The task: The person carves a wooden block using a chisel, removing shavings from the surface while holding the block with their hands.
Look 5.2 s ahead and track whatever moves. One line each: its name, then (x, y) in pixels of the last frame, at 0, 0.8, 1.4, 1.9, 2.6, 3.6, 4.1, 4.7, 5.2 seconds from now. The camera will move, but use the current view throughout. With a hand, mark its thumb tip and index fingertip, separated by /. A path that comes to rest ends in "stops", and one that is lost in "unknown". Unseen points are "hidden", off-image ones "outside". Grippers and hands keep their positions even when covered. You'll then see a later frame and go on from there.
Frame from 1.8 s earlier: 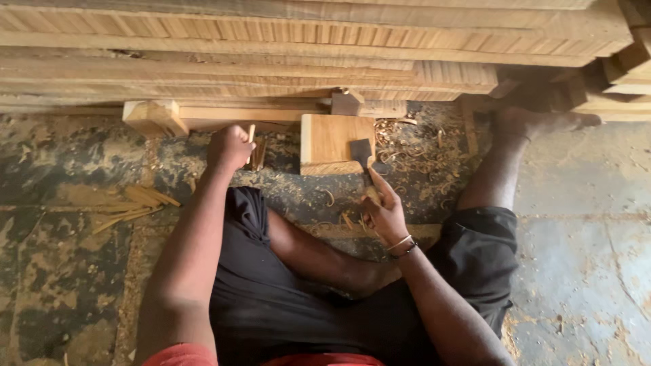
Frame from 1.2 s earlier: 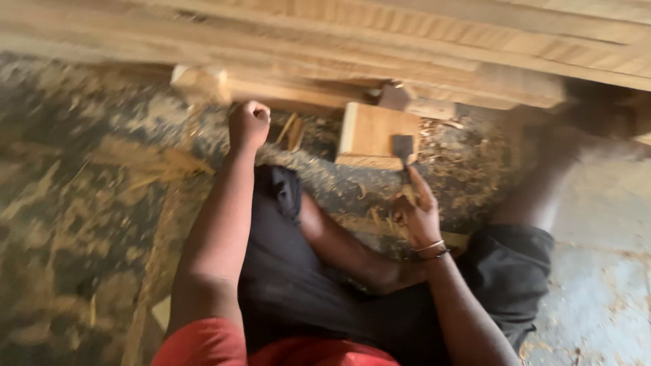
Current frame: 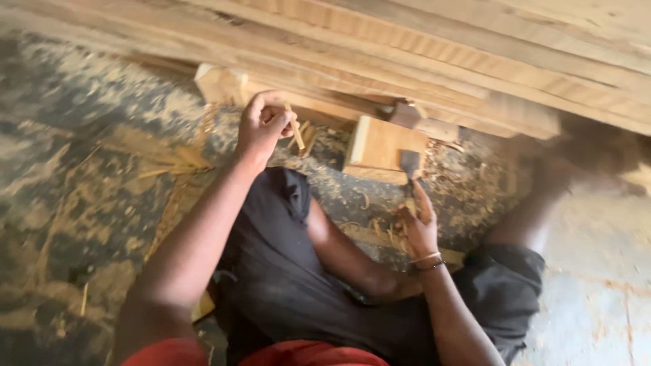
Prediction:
wide-bladed chisel with wooden handle: (410, 183) (410, 186) (410, 187) (412, 193) (412, 189) (389, 197) (392, 187) (403, 145) (441, 174)
thin wooden stick: (295, 128) (391, 136) (387, 144) (389, 155) (392, 145) (404, 143) (404, 143) (403, 140) (403, 137)
left hand: (289, 114)/(283, 101) (395, 142)/(399, 127) (380, 151)/(381, 150) (374, 163)/(372, 168) (388, 164)/(383, 161) (423, 216)/(412, 216) (428, 199)/(416, 201) (428, 136)/(415, 149) (406, 154)/(411, 142)
right hand: (401, 208)/(414, 183) (400, 210)/(415, 185) (400, 212)/(415, 187) (404, 215)/(418, 190) (400, 213)/(416, 188) (378, 230)/(381, 225) (383, 217)/(384, 215) (392, 166)/(397, 152) (423, 188)/(448, 171)

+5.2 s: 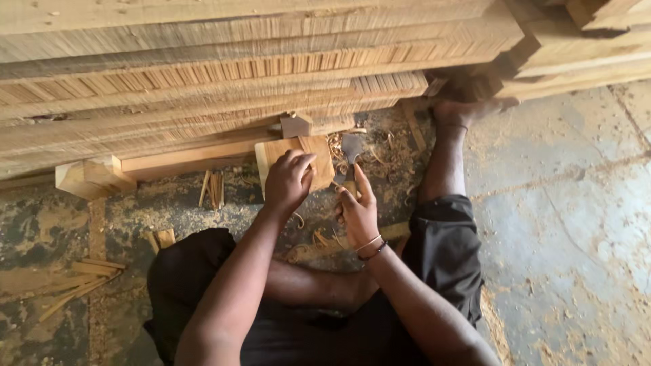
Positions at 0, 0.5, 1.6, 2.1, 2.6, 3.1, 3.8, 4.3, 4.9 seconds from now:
wide-bladed chisel with wooden handle: (351, 169) (329, 185) (319, 205) (313, 199) (298, 142) (341, 182) (325, 189) (311, 199) (305, 161)
left hand: (313, 165)/(311, 153) (304, 172)/(301, 164) (350, 207)/(345, 208) (345, 193)/(340, 200) (328, 139)/(321, 148) (303, 164)/(299, 153) (301, 170)/(296, 156) (342, 205)/(334, 207) (334, 160)/(328, 165)
right hand: (341, 190)/(356, 162) (322, 209)/(333, 181) (318, 239)/(319, 228) (315, 230)/(314, 224) (298, 176)/(299, 164) (336, 207)/(345, 173) (324, 219)/(329, 184) (316, 235)/(316, 232) (306, 190)/(309, 186)

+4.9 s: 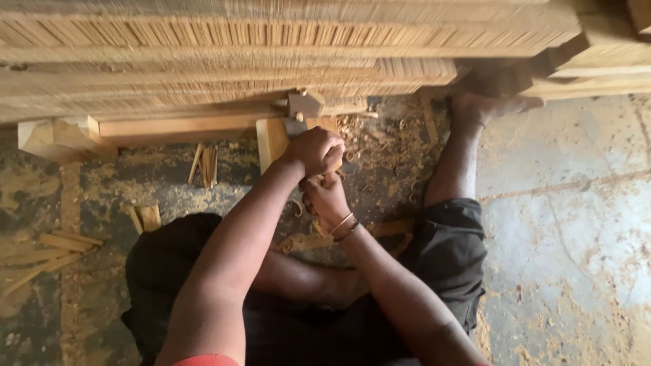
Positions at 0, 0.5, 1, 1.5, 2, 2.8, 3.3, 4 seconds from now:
wide-bladed chisel with wooden handle: (306, 153) (364, 147) (336, 179) (328, 191) (311, 198) (307, 147) (356, 158) (328, 183)
left hand: (338, 153)/(331, 159) (295, 149)/(294, 152) (299, 164)/(297, 157) (313, 163)/(311, 149) (343, 199)/(335, 199) (342, 132)/(341, 132) (302, 142)/(300, 141) (306, 155)/(311, 144)
right hand: (305, 185)/(308, 180) (347, 172)/(369, 145) (329, 204)/(341, 174) (323, 220)/(333, 188) (305, 231)/(303, 224) (304, 172)/(304, 165) (342, 179)/(362, 153) (322, 211)/(331, 180)

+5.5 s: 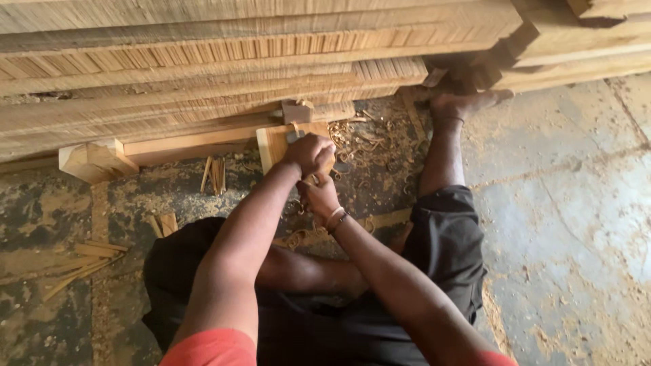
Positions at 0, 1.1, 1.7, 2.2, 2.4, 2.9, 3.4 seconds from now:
wide-bladed chisel with wooden handle: (305, 160) (346, 162) (330, 169) (327, 174) (330, 183) (313, 176) (311, 144)
left hand: (333, 149)/(332, 151) (303, 161)/(306, 156) (301, 159)/(301, 154) (309, 157)/(304, 141) (337, 171)/(343, 168) (341, 165)/(334, 177) (303, 125)/(312, 127)
right hand: (299, 183)/(301, 179) (339, 180)/(344, 164) (324, 191)/(330, 168) (322, 198)/(330, 171) (326, 214)/(328, 191) (311, 204)/(310, 196) (312, 174)/(316, 146)

